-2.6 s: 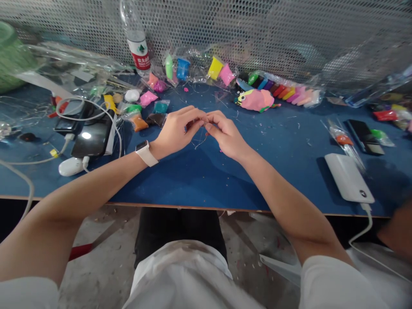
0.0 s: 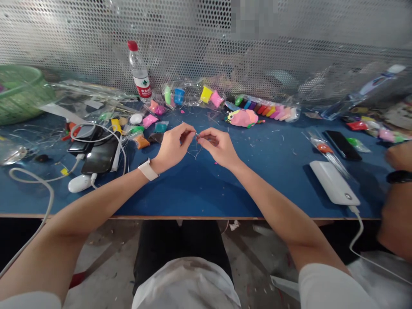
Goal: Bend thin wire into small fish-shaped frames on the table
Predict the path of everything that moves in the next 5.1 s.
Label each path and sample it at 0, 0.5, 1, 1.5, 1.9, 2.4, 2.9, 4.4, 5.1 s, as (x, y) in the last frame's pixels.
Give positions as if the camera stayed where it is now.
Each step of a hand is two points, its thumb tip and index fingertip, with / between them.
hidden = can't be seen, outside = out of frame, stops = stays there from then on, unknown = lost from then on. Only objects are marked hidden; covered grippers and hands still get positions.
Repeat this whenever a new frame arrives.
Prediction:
fish-shaped wire frame: (196, 148) (198, 144) (200, 144) (199, 145) (198, 142) (196, 138) hidden (193, 138) (196, 139)
left hand: (192, 134)/(195, 137) (190, 133)/(192, 136) (199, 138)/(194, 140) (198, 140)/(191, 147) (195, 138)/(194, 139) (192, 136)/(194, 136) (193, 136)/(195, 137) (191, 137)/(194, 138) (190, 139)/(193, 141)

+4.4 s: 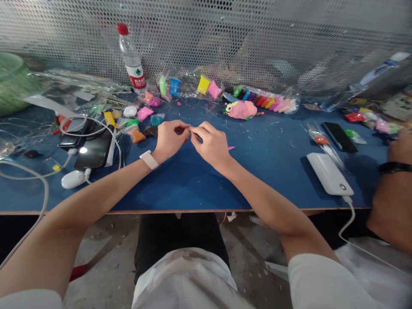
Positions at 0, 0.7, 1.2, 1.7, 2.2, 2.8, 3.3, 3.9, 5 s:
left hand: (188, 129)/(191, 131) (187, 132)/(190, 134) (186, 132)/(189, 135) (186, 132)/(189, 134) (187, 132)/(192, 135) (190, 132)/(191, 138) (192, 128)/(189, 137) (198, 130)/(190, 142) unknown

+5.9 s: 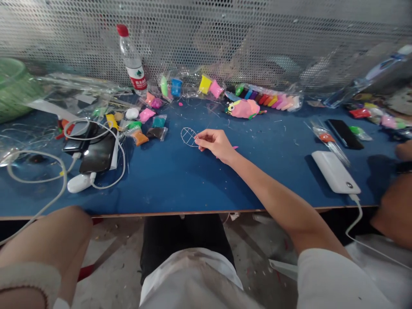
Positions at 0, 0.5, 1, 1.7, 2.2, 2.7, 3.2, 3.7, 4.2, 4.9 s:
fish-shaped wire frame: (189, 136) (189, 137) (193, 133) (192, 131) (195, 134) (201, 134) (198, 135) (199, 140) stops
long white cable: hidden hidden (72, 173) (84, 184) (69, 182) (57, 180) stops
right hand: (191, 142)/(195, 141) (191, 142)/(195, 141) (195, 136)/(196, 134) (196, 137)/(196, 128) unknown

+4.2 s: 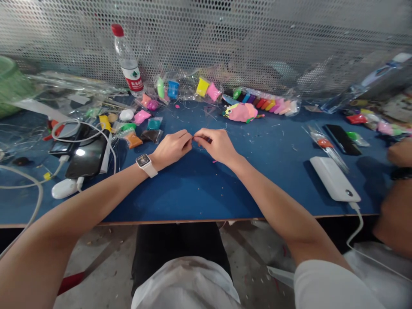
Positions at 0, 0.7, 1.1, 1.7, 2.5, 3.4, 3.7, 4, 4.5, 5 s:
fish-shaped wire frame: (196, 144) (196, 143) (200, 148) (202, 155) (202, 155) (200, 155) (200, 155) (202, 154) (196, 142) (197, 138)
short thin wire piece: hidden hidden hidden hidden (207, 118) (199, 142) (201, 148) (208, 148) (206, 141) (204, 140)
left hand: (188, 141)/(189, 146) (188, 138)/(189, 144) (189, 140)/(188, 146) (191, 149)/(183, 153) (192, 146)/(183, 152) (195, 142)/(197, 145) (198, 148)/(199, 150) (200, 162)/(202, 150) (192, 146)/(190, 141) (197, 143)/(189, 137)
right hand: (193, 137)/(193, 143) (191, 135)/(194, 141) (202, 126)/(204, 131) (212, 119)/(209, 120) (211, 120)/(213, 119) (205, 147)/(213, 148) (202, 150)/(202, 152) (215, 147)/(213, 151) (208, 141)/(209, 142) (203, 141)/(206, 142)

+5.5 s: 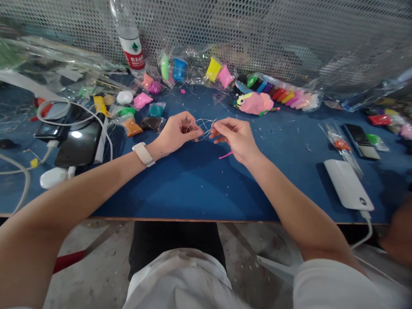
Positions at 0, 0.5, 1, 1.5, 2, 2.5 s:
right hand: (210, 122)/(212, 128) (211, 121)/(211, 127) (215, 116)/(218, 122) (208, 124)/(216, 128) (206, 130)/(217, 124) (208, 129)/(218, 120)

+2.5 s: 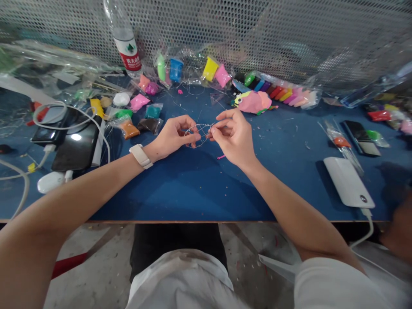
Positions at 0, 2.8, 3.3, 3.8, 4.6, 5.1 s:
long white cable: (25, 179) hidden hidden (35, 162) (4, 192) (4, 192)
right hand: (206, 129)/(216, 120) (203, 127)/(208, 127) (203, 128)/(207, 127) (203, 126)/(209, 126) (203, 126)/(211, 125) (203, 125)/(213, 125)

